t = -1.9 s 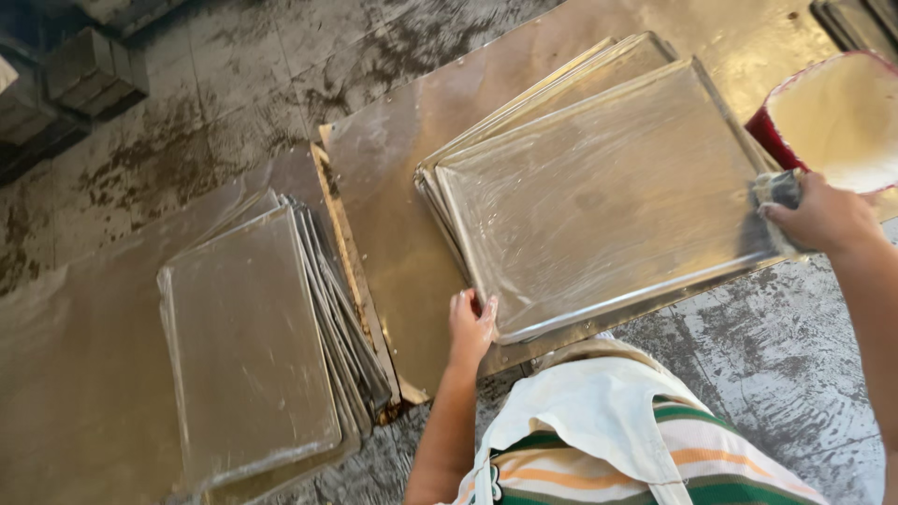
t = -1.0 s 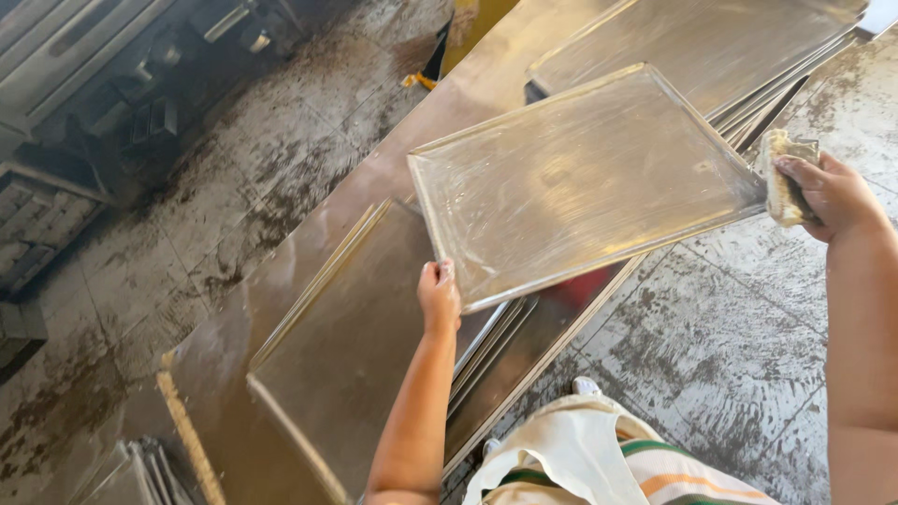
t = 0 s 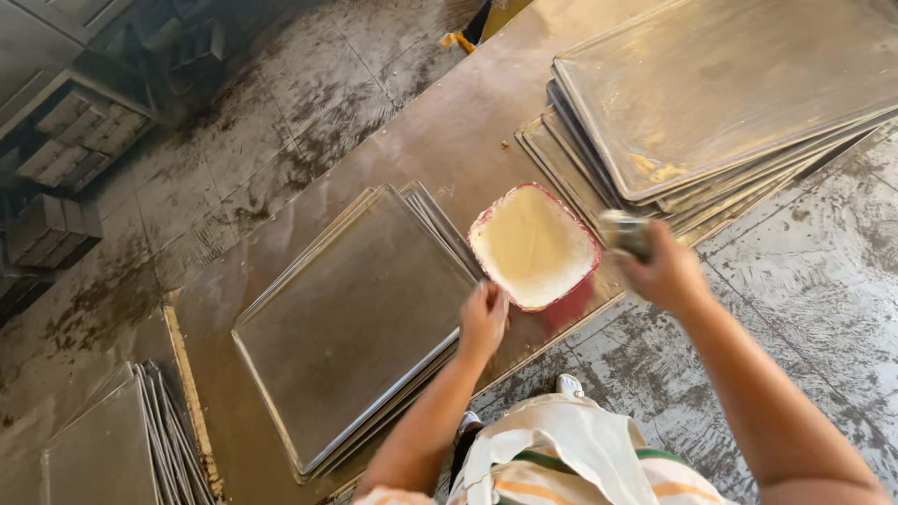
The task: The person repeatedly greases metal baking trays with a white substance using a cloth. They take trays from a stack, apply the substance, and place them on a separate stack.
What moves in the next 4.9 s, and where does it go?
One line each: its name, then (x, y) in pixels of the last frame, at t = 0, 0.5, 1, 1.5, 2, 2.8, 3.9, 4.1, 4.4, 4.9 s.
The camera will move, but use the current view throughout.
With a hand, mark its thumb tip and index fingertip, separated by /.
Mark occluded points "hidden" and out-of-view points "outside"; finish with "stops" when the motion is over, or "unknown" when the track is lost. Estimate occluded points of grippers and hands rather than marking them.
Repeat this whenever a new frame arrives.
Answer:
greasy folded cloth: (627, 234) (525, 234) (482, 256) (369, 292) (490, 245) (332, 376) (394, 228) (306, 353) (432, 233) (331, 378)
metal baking tray: (358, 325) (358, 325) (358, 325) (423, 277) (411, 276) (410, 269) (418, 271) stops
left hand: (504, 294)/(503, 300) (531, 309)/(531, 306) (386, 341)/(378, 328) (337, 396)/(326, 402) (339, 391)/(309, 375) (337, 388)/(311, 373) (343, 389)/(311, 372) (341, 388)/(309, 373) (339, 393)/(305, 376) (332, 394)/(303, 377)
right hand: (617, 257)/(640, 234) (523, 239)/(525, 235) (479, 265)/(494, 252) (374, 311)/(377, 302) (478, 247)/(516, 232) (345, 382)/(337, 365) (392, 226)/(401, 220) (325, 351)/(325, 341) (437, 234)/(452, 225) (347, 384)/(349, 377)

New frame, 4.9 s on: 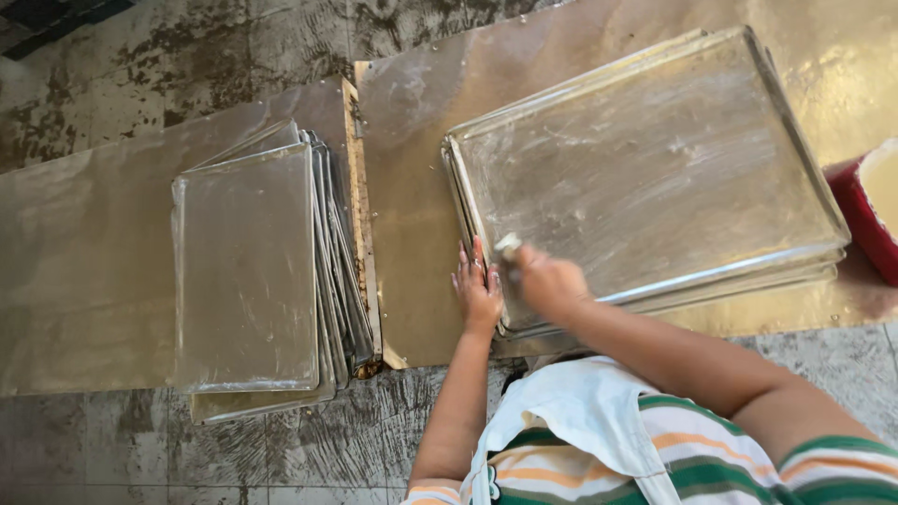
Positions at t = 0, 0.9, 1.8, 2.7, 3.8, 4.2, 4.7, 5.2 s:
greasy folded cloth: (509, 252) (753, 45) (527, 256) (768, 172) outside outside (836, 142) (838, 168)
metal baking tray: (643, 182) (637, 171) (665, 183) (637, 200) outside outside stops
left hand: (496, 267)/(474, 238) (499, 266)/(476, 236) (488, 267)/(479, 240) (480, 250)/(476, 254) outside (848, 185)/(834, 182) (804, 241)/(782, 200) (713, 238)/(703, 207)
right hand: (527, 266)/(529, 259) (759, 58)/(775, 37) (529, 277)/(548, 263) (753, 181)/(802, 148) outside outside (847, 154)/(843, 144) (839, 180)/(821, 164)

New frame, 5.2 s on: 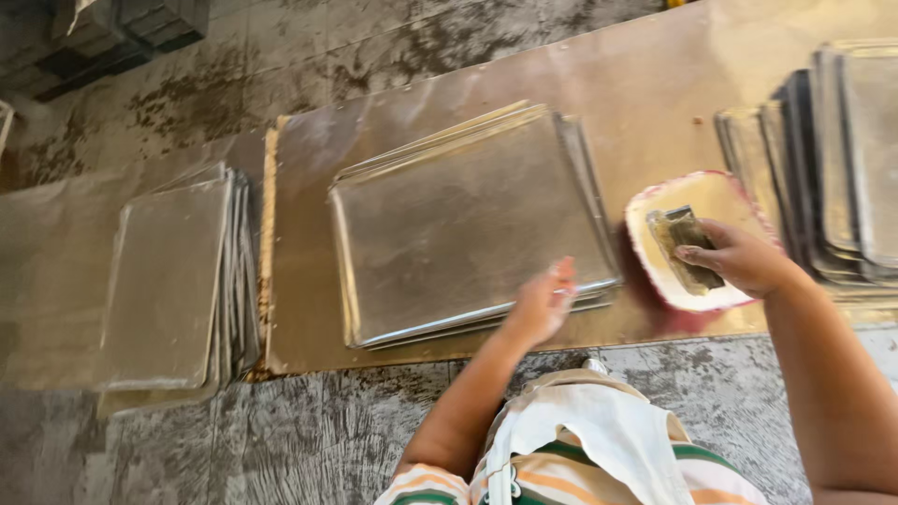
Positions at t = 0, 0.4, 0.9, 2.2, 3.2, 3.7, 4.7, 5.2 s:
greasy folded cloth: (683, 247) (569, 200) (420, 280) (448, 154) (584, 186) (515, 146) (445, 247) (672, 245)
metal baking tray: (463, 229) (532, 231) (543, 215) (563, 223) (548, 217) (559, 209) (555, 226) (547, 228)
left hand: (570, 290)/(567, 261) (401, 311)/(381, 304) (409, 311)/(387, 286) (424, 307)/(418, 272) (418, 307)/(414, 271) (418, 305)/(414, 267) (410, 299)/(397, 266) (409, 302)/(397, 270)
right hand: (680, 256)/(674, 242) (573, 218)/(585, 199) (427, 279)/(436, 280) (448, 165)/(465, 143) (591, 193)/(609, 184) (503, 153)/(511, 141) (457, 265)/(463, 256) (661, 249)/(714, 232)

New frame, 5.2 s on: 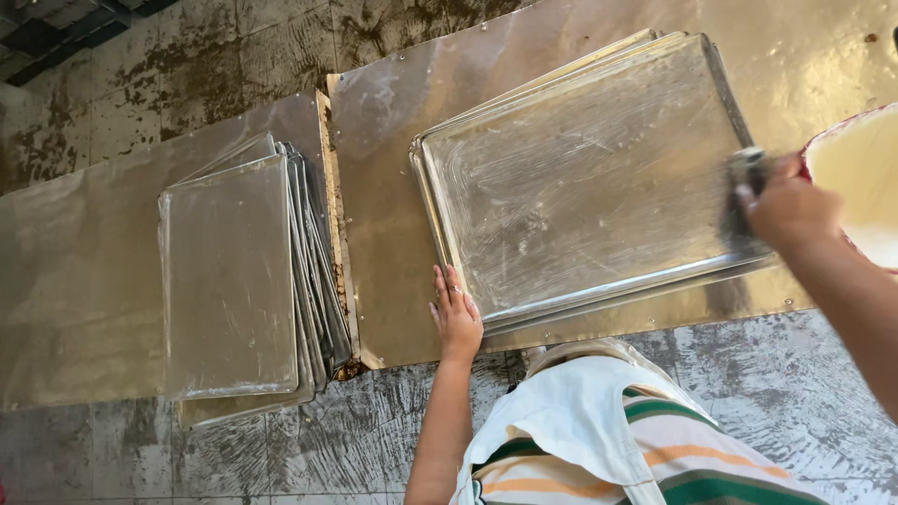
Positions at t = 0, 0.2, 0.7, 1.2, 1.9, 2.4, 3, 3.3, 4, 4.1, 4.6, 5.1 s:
greasy folded cloth: (748, 177) (659, 203) (710, 140) (454, 275) (755, 188) (826, 209) outside outside outside (846, 136) (742, 170) (785, 202)
metal baking tray: (589, 182) (599, 182) (590, 182) (602, 184) (577, 194) (619, 196) (826, 192) outside outside outside outside hidden
left hand: (467, 297)/(447, 267) (467, 297)/(446, 267) (467, 297)/(449, 269) (459, 295)/(443, 269) (456, 285)/(445, 270) (475, 263)/(456, 265) (604, 218)/(589, 226) (742, 164)/(728, 156) (721, 250)/(711, 241) (749, 263)/(705, 230) (771, 238)/(746, 218) (575, 260)/(571, 245)
right hand: (737, 184)/(797, 153) (663, 212)/(687, 201) (699, 154)/(739, 129) (475, 277)/(479, 270) (743, 212)/(792, 196) (811, 223)/(870, 210) outside outside outside (847, 161)/(875, 134) (750, 183)/(743, 172) (775, 196)/(756, 182)

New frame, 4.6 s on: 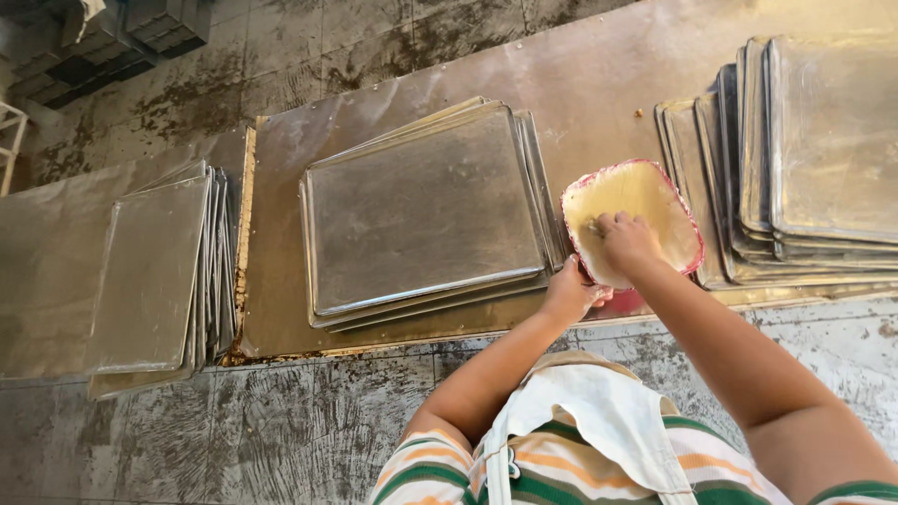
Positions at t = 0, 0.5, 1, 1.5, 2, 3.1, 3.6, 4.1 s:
greasy folded cloth: (600, 226) (600, 247) (490, 179) (423, 240) (413, 273) (514, 149) (545, 147) (384, 152)
metal baking tray: (424, 213) (424, 213) (470, 198) (460, 190) (458, 197) (460, 187) stops
left hand: (610, 284)/(597, 266) (439, 272)/(440, 260) (378, 275)/(363, 255) (377, 273)/(362, 251) (376, 273)/(361, 252) (375, 276)/(368, 248) (374, 276)/(362, 245) (376, 276)/(360, 247)
right hand: (604, 237)/(602, 229) (590, 240)/(585, 229) (488, 198)/(486, 176) (431, 253)/(443, 250) (429, 273)/(429, 264) (506, 147)/(526, 156) (539, 152)/(559, 132) (382, 157)/(391, 158)

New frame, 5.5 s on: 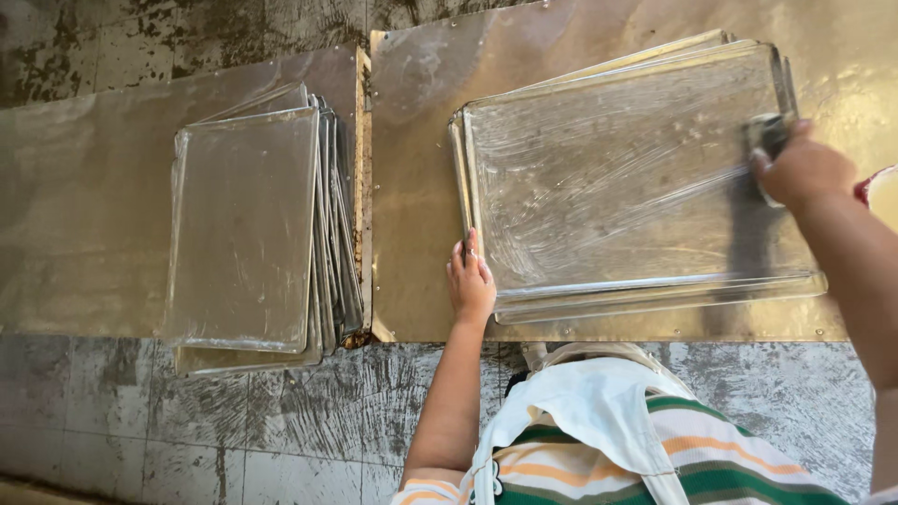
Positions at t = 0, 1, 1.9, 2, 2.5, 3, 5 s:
greasy folded cloth: (768, 146) (725, 219) (800, 162) (803, 170) outside outside (756, 108)
metal baking tray: (631, 171) (634, 177) (631, 177) (628, 182) (731, 191) outside hidden
left hand: (480, 263)/(471, 230) (488, 264)/(477, 236) (489, 240)/(478, 237) (485, 234)/(474, 235) (532, 222)/(531, 229) (897, 167)/(887, 161) (610, 210)/(611, 206)
right hand: (755, 154)/(806, 125) (722, 219)/(755, 210) (779, 184)/(849, 159) (785, 189)/(856, 167) outside outside (756, 150)/(756, 144)

